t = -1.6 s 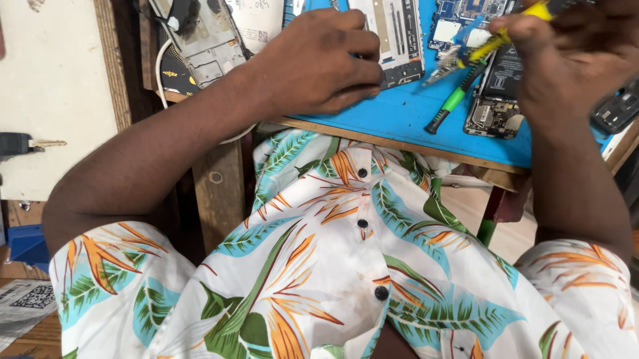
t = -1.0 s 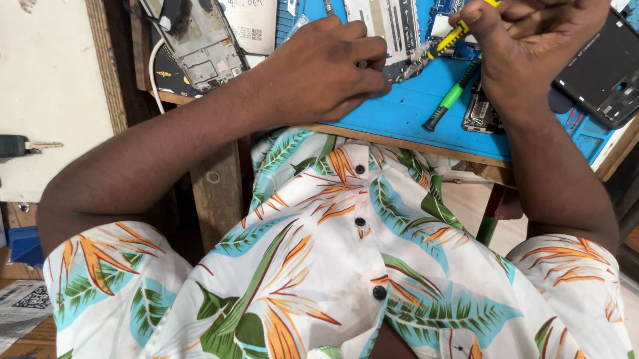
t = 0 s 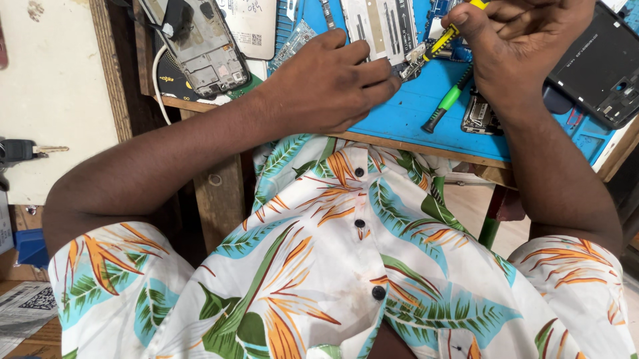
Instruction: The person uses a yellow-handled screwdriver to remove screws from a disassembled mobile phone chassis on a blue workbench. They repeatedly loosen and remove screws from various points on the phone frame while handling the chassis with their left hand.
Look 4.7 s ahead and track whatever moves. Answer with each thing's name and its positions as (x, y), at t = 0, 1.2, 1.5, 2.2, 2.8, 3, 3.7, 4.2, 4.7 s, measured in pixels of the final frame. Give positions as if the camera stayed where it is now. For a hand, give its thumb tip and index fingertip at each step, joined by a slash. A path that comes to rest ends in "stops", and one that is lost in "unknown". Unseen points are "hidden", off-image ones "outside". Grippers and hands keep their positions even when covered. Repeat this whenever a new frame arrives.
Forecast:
yellow-handled screwdriver: (455, 29) (455, 24) (470, 6) outside outside outside outside outside outside
silver phone chassis with circuit board: (382, 28) (372, 1) (372, 3) outside outside outside (364, 2) stops
right hand: (466, 13)/outside (459, 3)/outside outside outside outside outside outside stops

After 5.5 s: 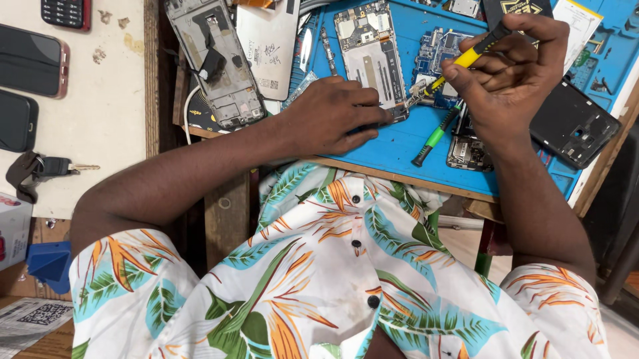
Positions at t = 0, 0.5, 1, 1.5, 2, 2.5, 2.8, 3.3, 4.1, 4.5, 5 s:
yellow-handled screwdriver: (465, 60) (467, 59) (445, 81) (441, 80) (439, 81) (441, 80) (439, 81) (438, 83) (412, 113) stops
left hand: (372, 139)/(386, 121) (372, 139)/(386, 123) (372, 137)/(375, 125) (370, 138)/(371, 126) (369, 137)/(385, 125) (363, 136)/(384, 124) (362, 138)/(382, 123) (362, 137)/(381, 122) (368, 139)/(371, 125) (368, 133)/(371, 118) (366, 135)/(368, 119)
right hand: (456, 65)/(508, 30) (457, 66)/(512, 31) (435, 89)/(482, 50) (431, 90)/(476, 52) (429, 89)/(473, 51) (432, 89)/(480, 50) (429, 89)/(477, 53) (429, 93)/(475, 53) (403, 137)/(429, 107) (415, 125)/(438, 106) (412, 125)/(436, 107)

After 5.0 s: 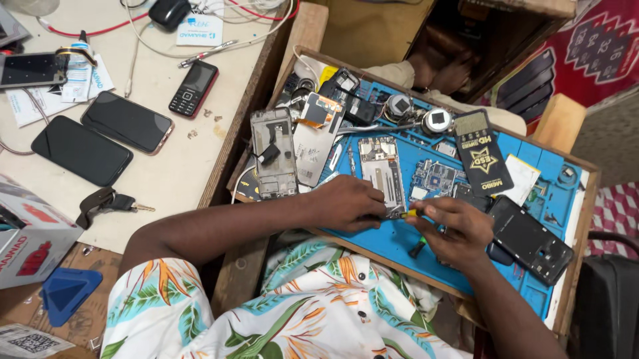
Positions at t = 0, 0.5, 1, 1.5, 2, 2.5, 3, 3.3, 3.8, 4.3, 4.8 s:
yellow-handled screwdriver: (413, 213) (414, 213) (411, 214) (411, 215) (405, 217) (414, 216) (410, 215) (410, 211) (429, 209) (484, 184) (489, 179)
right hand: (410, 223)/(427, 210) (410, 223)/(425, 211) (407, 222)/(423, 210) (408, 229)/(425, 216) (409, 227)/(423, 218) (410, 226)/(431, 213) (409, 225)/(425, 211) (408, 230)/(426, 209) (429, 213)/(459, 200) (486, 183)/(519, 171) (493, 182)/(538, 168)

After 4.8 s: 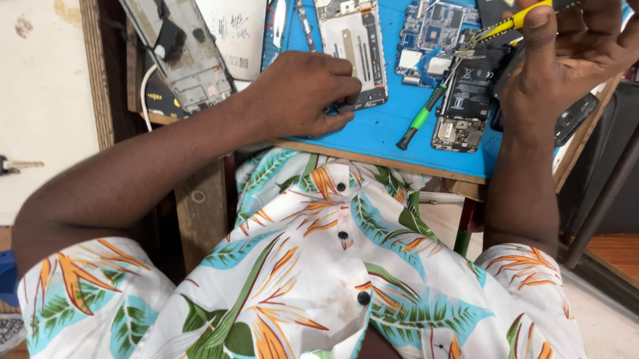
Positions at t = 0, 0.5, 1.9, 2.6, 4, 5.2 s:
yellow-handled screwdriver: (525, 17) (486, 42) (576, 88) (505, 85) (484, 45) (482, 52)
silver phone chassis with circuit board: (352, 47) (350, 47) (369, 23) (397, 29) (354, 39) (352, 39)
left hand: (348, 119)/(339, 105) (350, 118)/(339, 103) (361, 98)/(366, 91) (359, 81)/(376, 83) (348, 122)/(347, 112) (348, 118)/(347, 107)
right hand: (531, 23)/outside (475, 49)/(541, 25) (579, 97)/(599, 80) (496, 106)/(549, 83) (468, 54)/(543, 28) (467, 54)/(537, 28)

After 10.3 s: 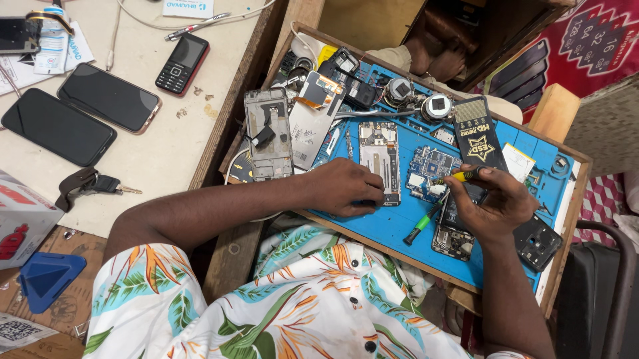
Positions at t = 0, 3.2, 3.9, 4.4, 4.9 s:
silver phone chassis with circuit board: (379, 163) (401, 160) (401, 160) (383, 163) (382, 160)
left hand: (371, 212)/(373, 205) outside (402, 214)/(414, 184) (366, 203)/(378, 174) (363, 201)/(375, 174)

